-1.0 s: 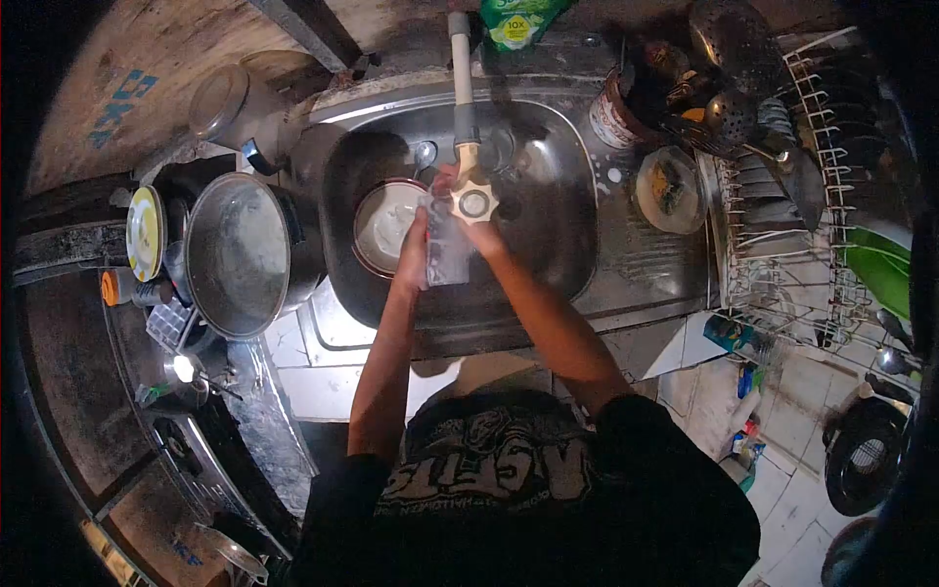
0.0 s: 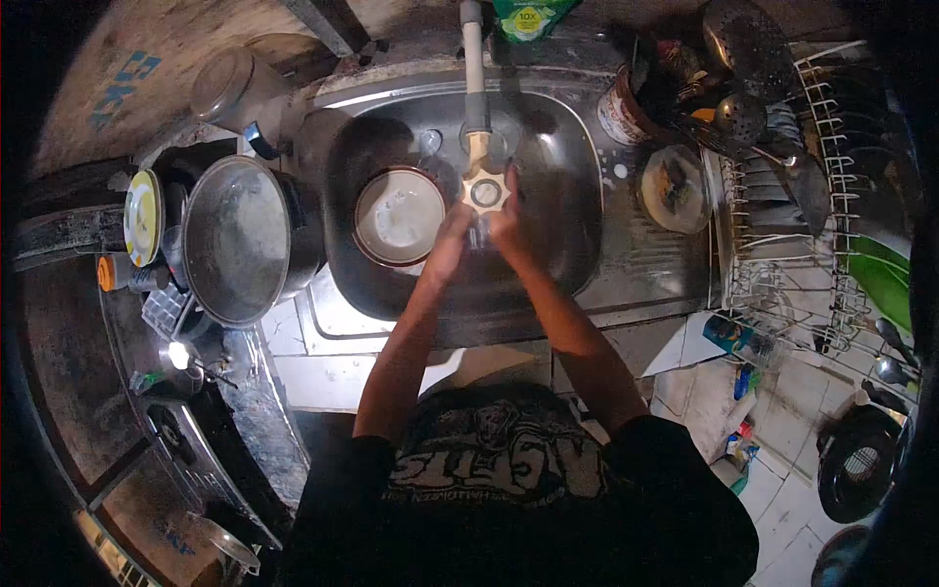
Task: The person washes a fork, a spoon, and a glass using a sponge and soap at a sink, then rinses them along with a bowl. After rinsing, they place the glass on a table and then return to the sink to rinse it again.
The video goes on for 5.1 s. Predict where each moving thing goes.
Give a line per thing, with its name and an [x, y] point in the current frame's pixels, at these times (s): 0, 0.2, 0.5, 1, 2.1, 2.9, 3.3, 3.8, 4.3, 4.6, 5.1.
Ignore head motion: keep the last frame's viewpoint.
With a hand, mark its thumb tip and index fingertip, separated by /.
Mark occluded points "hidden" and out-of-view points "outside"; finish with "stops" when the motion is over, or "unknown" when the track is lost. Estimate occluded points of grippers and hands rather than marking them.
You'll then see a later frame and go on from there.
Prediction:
clear plastic cup: [481, 229] [473, 235] [479, 235] [462, 239] [481, 258] [464, 248] [459, 240] [460, 243] [463, 250] stops
left hand: [465, 208]/[477, 199] [459, 215]/[465, 204] [482, 241]/[484, 205] [433, 240]/[424, 203] [488, 274]/[464, 234] [462, 272]/[432, 232] [456, 276]/[427, 231] [458, 284]/[430, 235] [457, 281]/[429, 234] [453, 281]/[424, 237] [462, 285]/[444, 235]
right hand: [490, 199]/[506, 170] [481, 204]/[487, 180] [489, 232]/[490, 176] [475, 241]/[479, 186] [495, 220]/[488, 215] [473, 240]/[481, 185] [462, 250]/[471, 195] [466, 251]/[477, 201] [470, 232]/[480, 187] [473, 230]/[482, 185] [484, 243]/[493, 212]

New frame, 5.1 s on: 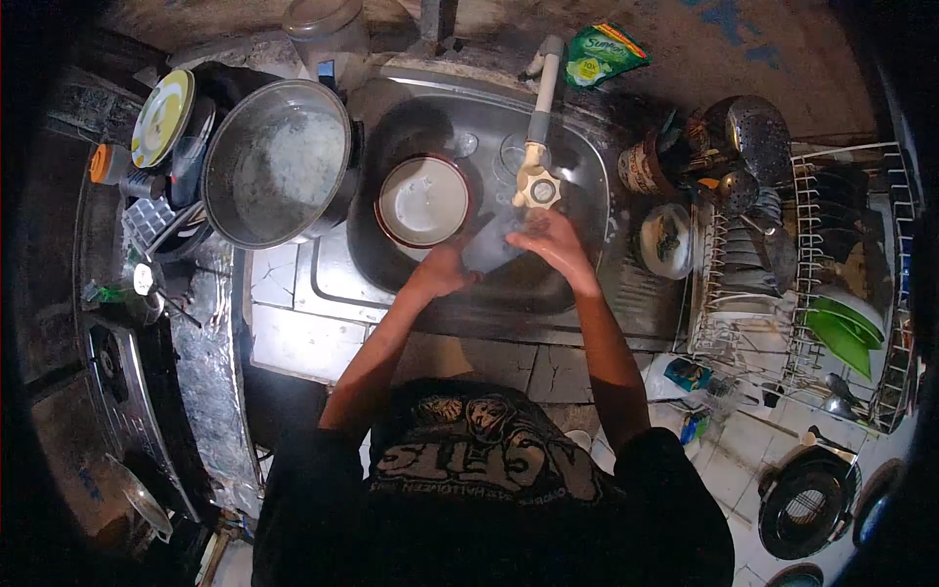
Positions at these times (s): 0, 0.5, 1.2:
clear plastic cup: [493, 244] [530, 232] [527, 228]
left hand: [480, 272]/[476, 223] [513, 224]/[506, 203] [504, 202]/[498, 219]
right hand: [514, 238]/[523, 216] [564, 213]/[550, 216] [550, 225]/[568, 216]

